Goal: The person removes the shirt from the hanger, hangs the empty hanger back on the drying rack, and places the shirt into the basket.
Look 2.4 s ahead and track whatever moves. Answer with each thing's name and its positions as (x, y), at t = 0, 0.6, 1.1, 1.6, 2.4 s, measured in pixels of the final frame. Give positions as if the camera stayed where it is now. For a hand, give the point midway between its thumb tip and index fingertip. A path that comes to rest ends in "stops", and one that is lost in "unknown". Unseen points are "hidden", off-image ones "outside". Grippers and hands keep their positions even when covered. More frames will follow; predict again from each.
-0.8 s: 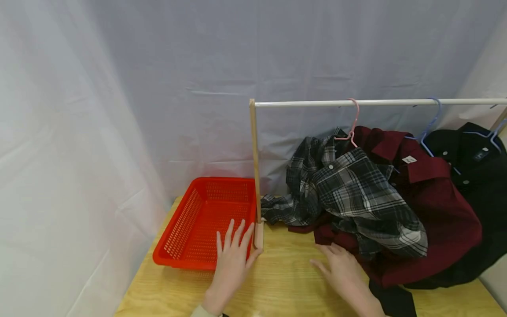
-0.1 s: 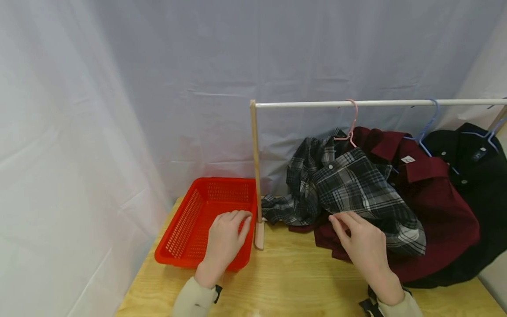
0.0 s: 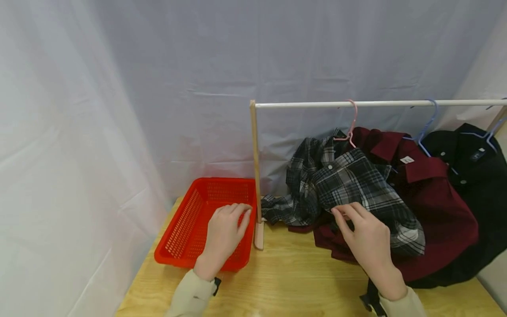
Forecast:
left hand: (246, 208) (249, 163) (250, 153) stops
right hand: (324, 209) (354, 169) (359, 168) (366, 170) (376, 166)

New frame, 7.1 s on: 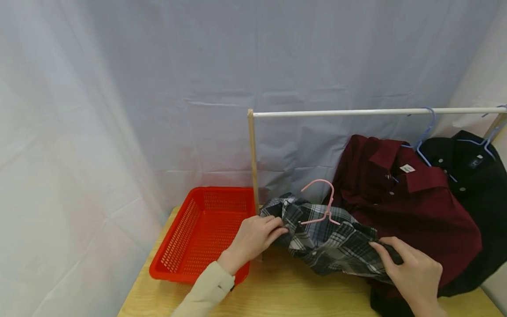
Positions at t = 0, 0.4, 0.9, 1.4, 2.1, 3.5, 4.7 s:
black and grey plaid shirt: (326, 240) (322, 245) (316, 255) (310, 260) (314, 257) (313, 261) (319, 253)
pink wire hanger: (326, 221) (325, 225) (314, 233) (301, 235) (312, 228) (298, 237) (274, 213)
left hand: (276, 228) (274, 236) (266, 248) (256, 250) (240, 244) (271, 240) (249, 222)
right hand: (367, 240) (367, 241) (358, 245) (349, 249) (360, 246) (346, 247) (390, 241)

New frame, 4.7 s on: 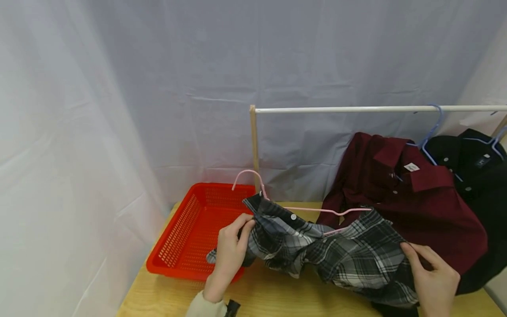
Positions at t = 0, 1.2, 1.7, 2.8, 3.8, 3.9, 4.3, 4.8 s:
black and grey plaid shirt: (321, 252) (319, 264) (317, 264) (313, 263) stops
pink wire hanger: (276, 211) (286, 218) (290, 219) (306, 219) (353, 214) (353, 214) (364, 212) (389, 207)
left hand: (250, 220) (260, 224) (264, 222) (270, 222) (262, 220) (262, 220) (259, 219) (257, 220)
right hand: (393, 241) (371, 224) (342, 217) (343, 213) (394, 213) (394, 213) (408, 213) (437, 210)

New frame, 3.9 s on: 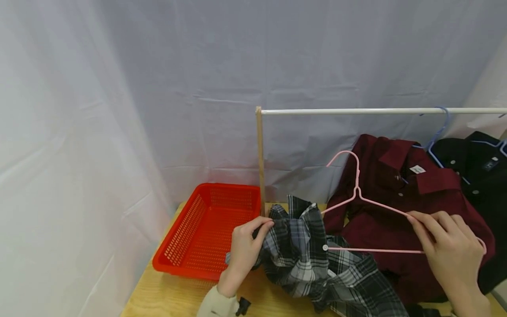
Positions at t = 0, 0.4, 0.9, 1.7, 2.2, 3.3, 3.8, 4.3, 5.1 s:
pink wire hanger: (358, 216) (368, 213) (393, 208) (409, 194) (389, 177) (321, 162) (322, 161) (315, 161) (313, 161)
left hand: (267, 220) (264, 219) (261, 220) (262, 223) (264, 225) (266, 229) (267, 229) (267, 229) (272, 230)
right hand: (400, 215) (414, 215) (443, 213) (457, 209) (431, 194) (351, 172) (354, 177) (359, 180) (353, 225)

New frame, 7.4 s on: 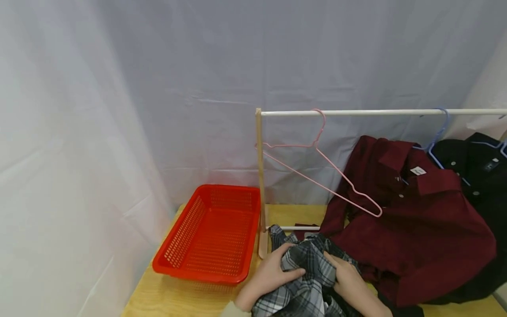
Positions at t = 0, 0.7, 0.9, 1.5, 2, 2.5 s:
left hand: (293, 252) (282, 254) (280, 259) (281, 273) (289, 255) unknown
right hand: (320, 263) (309, 264) (315, 267) (304, 285) (300, 268) unknown

